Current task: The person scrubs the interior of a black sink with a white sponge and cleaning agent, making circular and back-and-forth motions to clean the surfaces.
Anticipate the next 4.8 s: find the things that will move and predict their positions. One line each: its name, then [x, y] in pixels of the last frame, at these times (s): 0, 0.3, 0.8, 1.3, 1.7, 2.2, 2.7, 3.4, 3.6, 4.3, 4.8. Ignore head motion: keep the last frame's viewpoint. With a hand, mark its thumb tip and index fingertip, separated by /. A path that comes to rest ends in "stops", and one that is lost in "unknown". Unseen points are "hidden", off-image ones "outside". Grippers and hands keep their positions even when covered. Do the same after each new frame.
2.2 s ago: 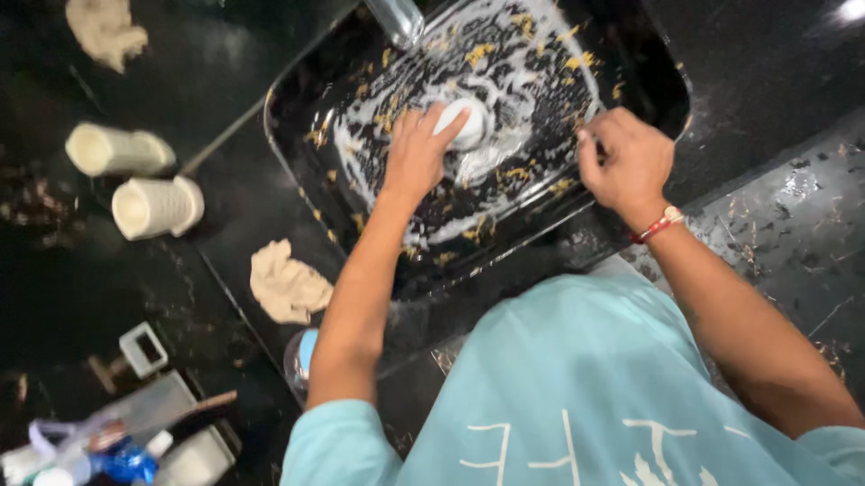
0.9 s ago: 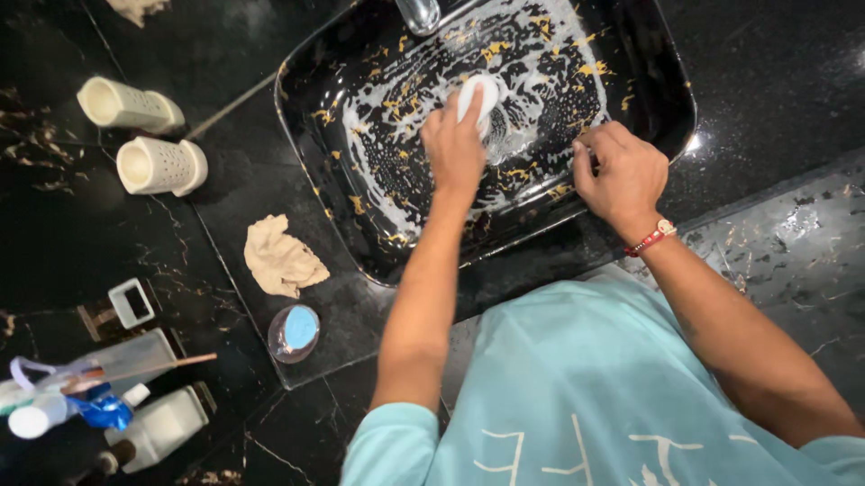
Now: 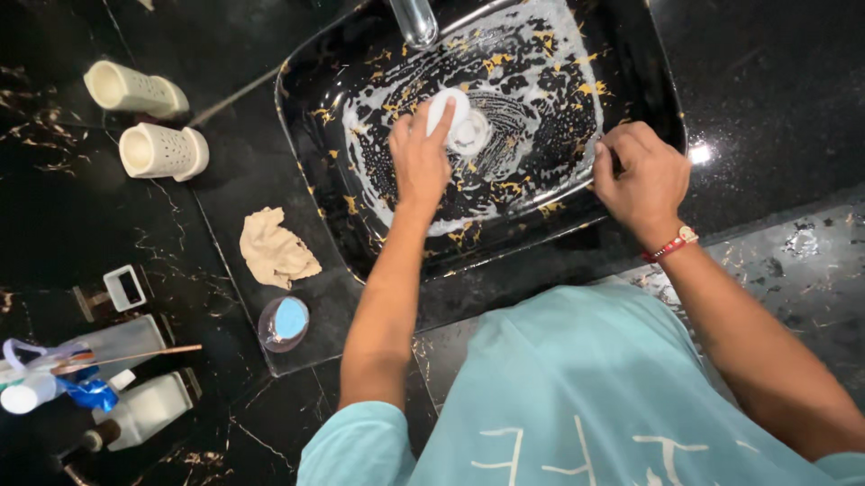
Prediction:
white oval scrubber: [441, 119] [430, 137] [446, 127] [486, 107] [501, 107] [502, 130] [522, 113] [524, 64] [501, 85] [506, 84] [551, 50]
left hand: [433, 148]/[451, 103] [434, 155]/[448, 120] [444, 144]/[466, 106] [475, 129]/[501, 95] [495, 132]/[516, 94] [495, 159]/[522, 122] [491, 163]/[486, 121] [506, 196]/[466, 151] stops
right hand: [600, 143]/[606, 150] [602, 142]/[607, 146] [603, 142]/[608, 149] [605, 144]/[610, 148] [603, 145]/[610, 149] [557, 159]/[555, 107] [541, 134]/[517, 97] [518, 92]/[490, 66] [496, 92]/[479, 64] [507, 99]/[486, 73] [540, 79]/[519, 39]

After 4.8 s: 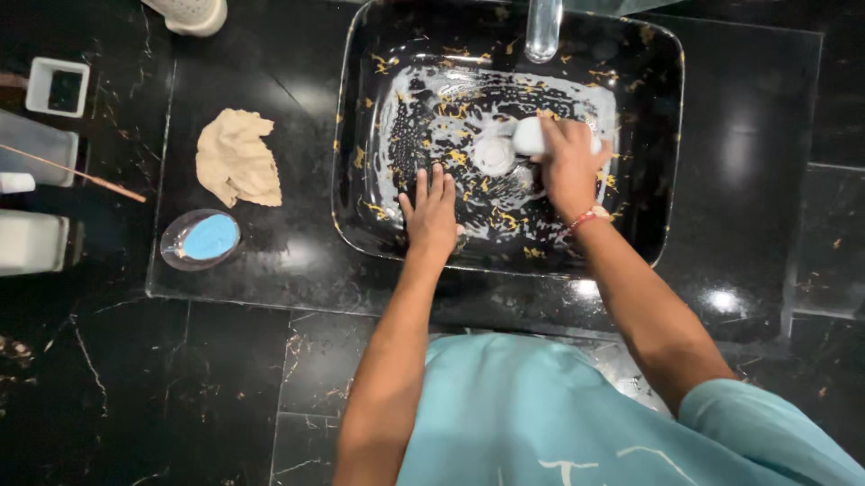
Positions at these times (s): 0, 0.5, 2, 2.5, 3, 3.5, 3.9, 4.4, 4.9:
white oval scrubber: [554, 138] [518, 150] [504, 166] [493, 152] [518, 158] [491, 161] [497, 157] [513, 153] [502, 159]
left hand: [459, 228]/[448, 175] [457, 234]/[442, 180] [447, 221]/[436, 192] [446, 220]/[434, 195] [444, 217]/[433, 195] stops
right hand: [534, 154]/[537, 115] [496, 165]/[506, 126] [495, 186]/[498, 143] [485, 175]/[487, 135] [507, 178]/[514, 139] [483, 183]/[494, 142] [486, 176]/[504, 139] [494, 176]/[512, 136] [490, 177]/[504, 134]

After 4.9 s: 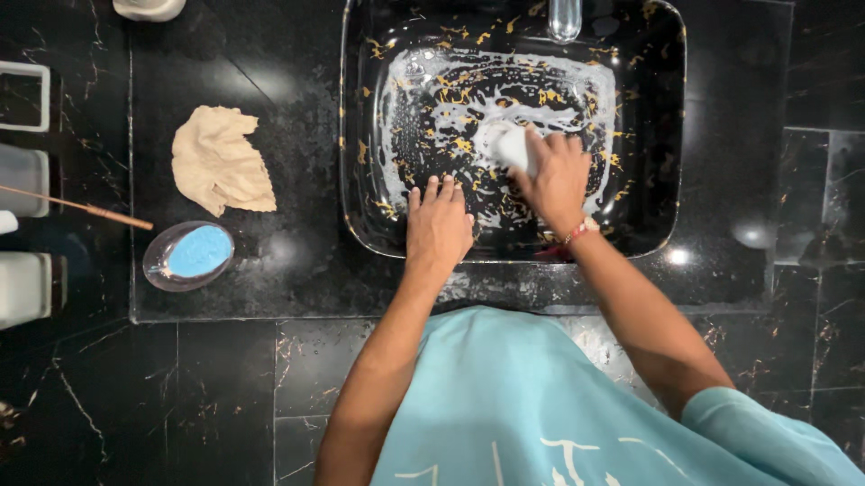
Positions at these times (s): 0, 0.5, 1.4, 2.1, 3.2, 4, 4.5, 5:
white oval scrubber: [527, 153] [506, 127] [537, 75] [610, 108] [618, 147] [581, 176] [588, 169] [550, 177]
left hand: [469, 217]/[455, 185] [471, 214]/[458, 187] [468, 198]/[460, 182] [466, 196]/[457, 185] [455, 190]/[447, 181] [445, 190]/[441, 185] [446, 185]/[442, 182] [453, 181]/[448, 176]
right hand: [514, 171]/[530, 125] [494, 151]/[516, 106] [533, 96]/[566, 51] [591, 128]/[635, 91] [597, 167]/[636, 119] [568, 194]/[572, 154] [578, 186]/[570, 149] [544, 183]/[540, 146]

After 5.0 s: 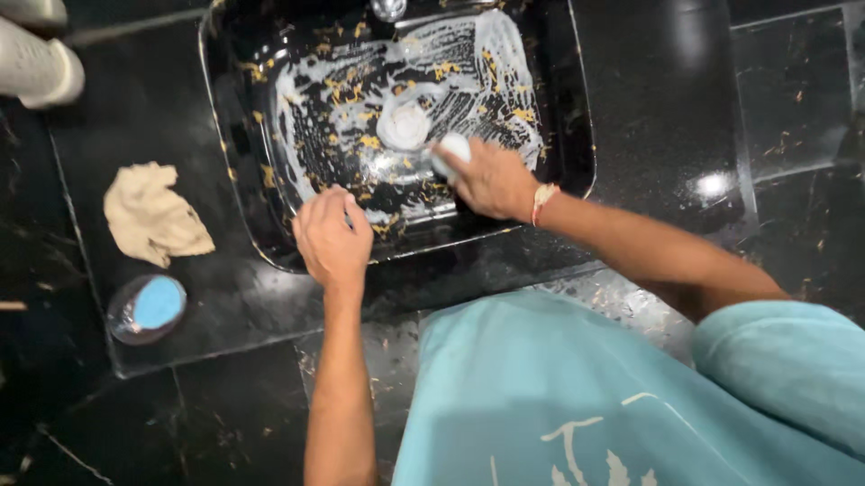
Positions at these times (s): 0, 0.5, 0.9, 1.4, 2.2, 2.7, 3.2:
white oval scrubber: [459, 159] [467, 166] [481, 164] [471, 102] [474, 110] [478, 118] [480, 140]
left hand: [349, 198]/[346, 194] [463, 182]/[464, 132] [476, 191]/[506, 160] [477, 137]/[501, 93] [474, 143]/[502, 106] [481, 149]/[509, 119] [480, 157]/[505, 122]
right hand: [457, 167]/[437, 132] [484, 158]/[485, 112] [569, 114]/[567, 96] [565, 119]/[566, 99] [565, 125]/[571, 107] [564, 130]/[550, 108] [532, 137]/[557, 89]

